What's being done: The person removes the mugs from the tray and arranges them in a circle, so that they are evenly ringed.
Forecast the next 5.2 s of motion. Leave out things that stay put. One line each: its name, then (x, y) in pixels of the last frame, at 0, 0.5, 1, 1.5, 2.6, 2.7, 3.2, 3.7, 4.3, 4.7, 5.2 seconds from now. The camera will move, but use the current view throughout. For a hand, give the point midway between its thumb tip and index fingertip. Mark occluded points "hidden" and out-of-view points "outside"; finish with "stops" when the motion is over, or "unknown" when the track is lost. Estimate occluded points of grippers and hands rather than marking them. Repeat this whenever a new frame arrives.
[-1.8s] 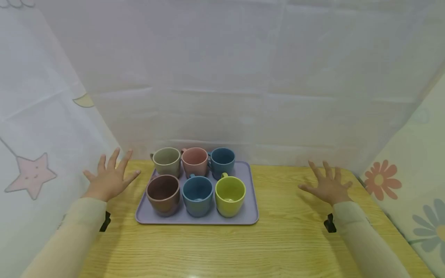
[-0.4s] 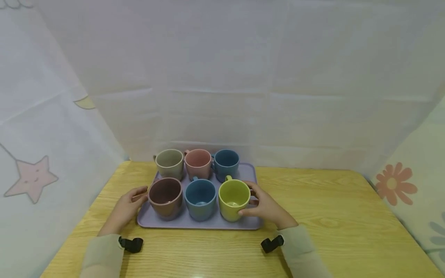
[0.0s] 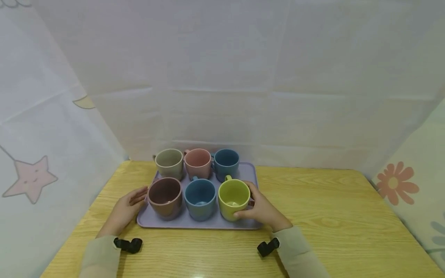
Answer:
yellow-green mug: (234, 199) (234, 199) (234, 199) (248, 196) (299, 177) (301, 178) (320, 178) (340, 177) (336, 175) stops
right hand: (229, 198) (229, 197) (229, 196) (243, 190) (296, 172) (298, 172) (317, 174) (337, 172) stops

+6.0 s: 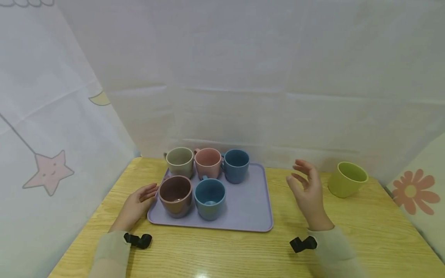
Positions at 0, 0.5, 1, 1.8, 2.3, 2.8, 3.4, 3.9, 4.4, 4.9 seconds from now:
blue mug: (210, 198) (210, 198) (211, 198) (213, 199) (222, 196) (236, 186) (262, 176) (283, 174) (305, 179) (315, 183)
right hand: (287, 168) (231, 186) (208, 193) (207, 196) (217, 191) (231, 181) (258, 170) (279, 169) (303, 174) (313, 177)

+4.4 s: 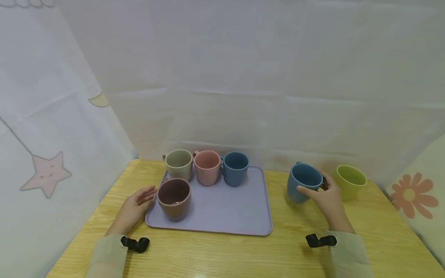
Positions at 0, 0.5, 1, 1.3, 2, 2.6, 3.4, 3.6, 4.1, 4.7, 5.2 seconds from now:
blue mug: (304, 182) (315, 186) (320, 187) (322, 188) (326, 188) stops
right hand: (302, 177) (312, 180) (317, 183) (321, 184) (326, 186) (329, 186) (305, 176) (284, 179) (250, 179) (238, 167) (233, 164)

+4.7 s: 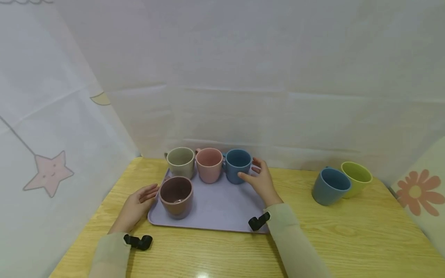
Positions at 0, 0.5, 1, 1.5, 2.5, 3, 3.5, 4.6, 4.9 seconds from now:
blue mug: (238, 166) (238, 166) (238, 166) (242, 167) (260, 177) (278, 178) (295, 185) (317, 205) (320, 207)
right hand: (240, 165) (235, 162) (235, 162) (239, 163) (258, 173) (276, 175) (293, 181) (316, 202) (319, 204)

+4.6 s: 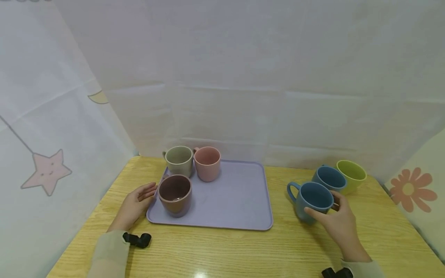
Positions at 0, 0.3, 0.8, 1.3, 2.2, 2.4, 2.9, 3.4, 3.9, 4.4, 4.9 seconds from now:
blue mug: (314, 202) (316, 204) (322, 206) (330, 207) stops
right hand: (312, 200) (316, 202) (322, 204) (331, 206) (339, 196) (342, 192) (299, 184) (261, 174) (228, 169) (212, 164) (204, 160)

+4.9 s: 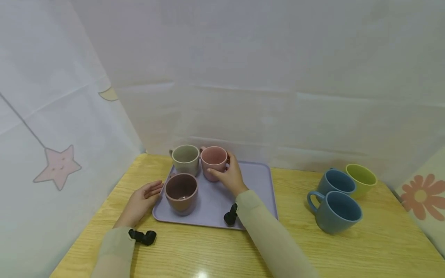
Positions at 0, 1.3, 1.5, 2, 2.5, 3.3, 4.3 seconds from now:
pink mug: (213, 163) (220, 169) (222, 170) (227, 174) (235, 179) (253, 176) (329, 170)
right hand: (210, 160) (217, 165) (219, 167) (223, 171) (231, 176) (250, 175) (327, 168)

